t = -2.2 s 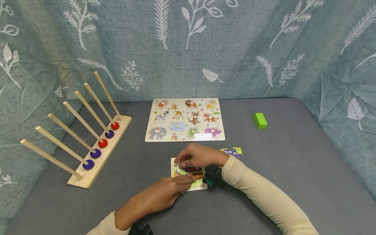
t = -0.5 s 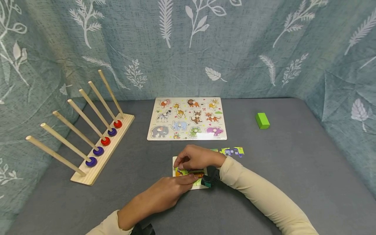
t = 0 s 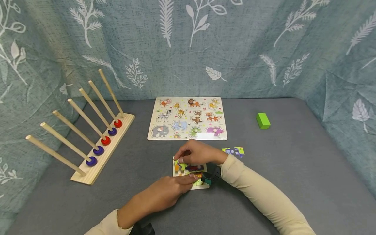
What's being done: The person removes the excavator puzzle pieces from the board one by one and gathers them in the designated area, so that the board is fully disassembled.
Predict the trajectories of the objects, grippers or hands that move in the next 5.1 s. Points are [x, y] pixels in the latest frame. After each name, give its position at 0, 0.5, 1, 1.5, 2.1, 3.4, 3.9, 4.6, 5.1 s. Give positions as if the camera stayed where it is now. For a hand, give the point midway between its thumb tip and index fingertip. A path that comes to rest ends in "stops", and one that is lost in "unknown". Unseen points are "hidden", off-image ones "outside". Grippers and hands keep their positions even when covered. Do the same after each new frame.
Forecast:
green and orange jigsaw edge piece: [179, 166] [190, 162] [201, 158] [213, 160] [217, 162] stops
right hand: [171, 160] [182, 155] [192, 152] [202, 154] [207, 156] [192, 157] [185, 158] [181, 160] [181, 159]

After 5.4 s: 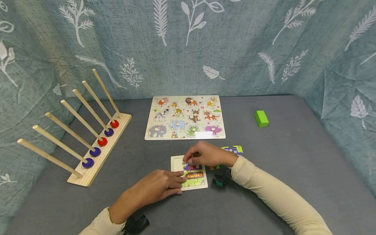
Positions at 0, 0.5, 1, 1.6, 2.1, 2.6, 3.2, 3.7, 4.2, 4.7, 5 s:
purple and orange jigsaw center piece: [189, 169] [189, 170] [195, 169] [198, 167] [207, 162] [213, 160] [218, 161] [226, 164] stops
right hand: [179, 160] [178, 162] [183, 161] [188, 159] [195, 154] [201, 152] [209, 152] [214, 155] [215, 157] [215, 155] [216, 154]

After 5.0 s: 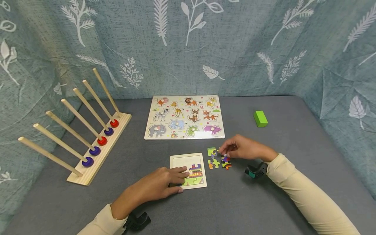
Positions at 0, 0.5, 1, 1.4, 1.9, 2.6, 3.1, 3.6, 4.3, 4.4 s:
right hand: [215, 153] [214, 152] [207, 153] [199, 156] [190, 160] [187, 161] [186, 161] [186, 163] stops

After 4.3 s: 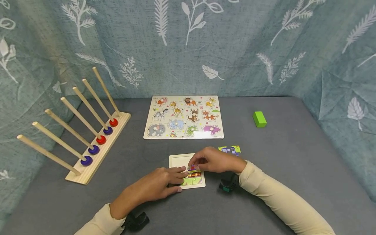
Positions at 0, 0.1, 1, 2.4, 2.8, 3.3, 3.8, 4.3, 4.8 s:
purple and red striped jigsaw piece: [194, 170] [194, 169] [211, 160] [227, 159] [233, 161] [232, 161] [233, 160] [234, 161] [237, 161]
right hand: [185, 166] [185, 165] [201, 157] [218, 154] [225, 155] [224, 156] [225, 156] stops

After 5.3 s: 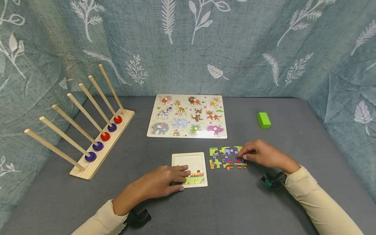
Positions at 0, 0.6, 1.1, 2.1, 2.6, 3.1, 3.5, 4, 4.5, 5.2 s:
left hand: [180, 182] [181, 180] [175, 175] [172, 178] stops
right hand: [232, 156] [220, 157] [208, 159] [187, 167] [179, 169] [177, 171] stops

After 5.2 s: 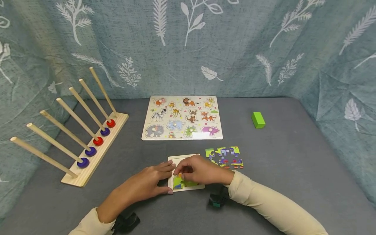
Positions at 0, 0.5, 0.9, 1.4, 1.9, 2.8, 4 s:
green jigsaw corner piece with blue patch: [179, 182] [186, 179] [197, 175] [212, 174] [214, 179] [214, 178] [214, 182]
left hand: [169, 180] [173, 182] [175, 181] stops
right hand: [172, 174] [178, 169] [189, 165] [202, 166] [205, 172] [205, 171] [187, 172]

